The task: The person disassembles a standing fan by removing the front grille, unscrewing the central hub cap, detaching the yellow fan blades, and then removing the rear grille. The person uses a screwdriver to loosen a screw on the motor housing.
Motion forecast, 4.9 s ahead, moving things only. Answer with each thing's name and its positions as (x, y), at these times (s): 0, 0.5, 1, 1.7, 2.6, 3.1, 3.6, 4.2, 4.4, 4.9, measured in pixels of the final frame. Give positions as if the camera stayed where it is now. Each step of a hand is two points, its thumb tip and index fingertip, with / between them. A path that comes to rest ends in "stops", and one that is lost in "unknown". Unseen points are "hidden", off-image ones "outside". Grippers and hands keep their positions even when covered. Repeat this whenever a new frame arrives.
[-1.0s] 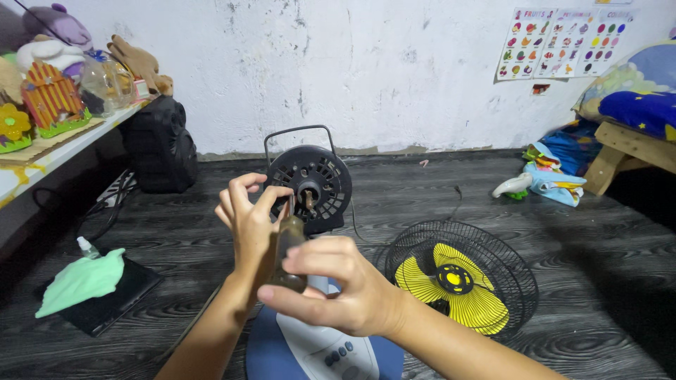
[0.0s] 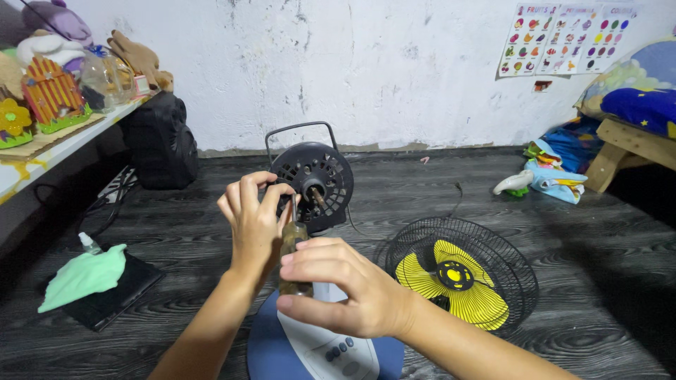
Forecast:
screwdriver with translucent amber handle: (294, 248) (294, 250) (279, 262) (283, 301) (288, 322) (276, 352) (275, 361) (279, 358) (282, 348) (330, 283)
left hand: (295, 201)/(290, 192) (295, 204)/(287, 195) (266, 224)/(266, 213) (255, 302)/(259, 296) (235, 378)/(238, 375) outside/(233, 379) (222, 379)/outside (210, 372)/(215, 377) (225, 366)/(226, 369) (265, 278)/(266, 287)
right hand: (292, 309)/(281, 301) (290, 311)/(285, 310) (273, 322)/(272, 293) (284, 319)/(297, 288) (292, 313)/(308, 303) (278, 343)/(294, 332) (277, 355)/(292, 344) (283, 348)/(298, 338) (286, 342)/(295, 326) (338, 264)/(342, 250)

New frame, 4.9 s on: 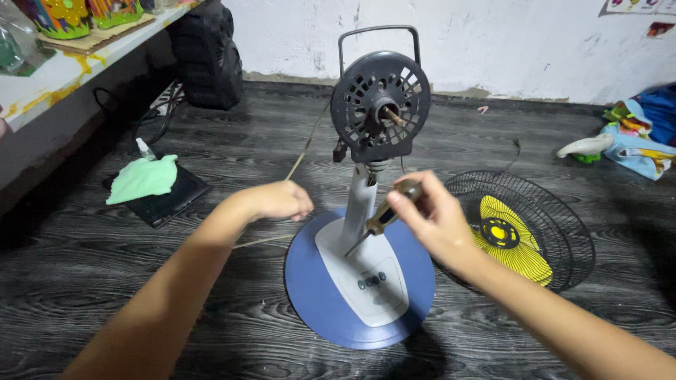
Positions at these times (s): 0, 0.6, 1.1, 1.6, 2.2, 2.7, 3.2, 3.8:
screwdriver with translucent amber handle: (381, 218) (460, 143) (450, 147) (444, 153) (435, 160) (431, 162) (416, 171) (408, 163)
left hand: (307, 208)/(307, 217) (351, 161)/(347, 161) (370, 153)/(361, 134) (365, 152)/(348, 128) (367, 153)/(352, 131) (368, 152)/(361, 137) stops
right hand: (393, 200)/(398, 188) (497, 137)/(523, 120) (473, 160)/(515, 136) (450, 179)/(493, 152) (434, 191)/(477, 164) (433, 192)/(477, 164) (412, 212)/(441, 181) (420, 212)/(414, 182)

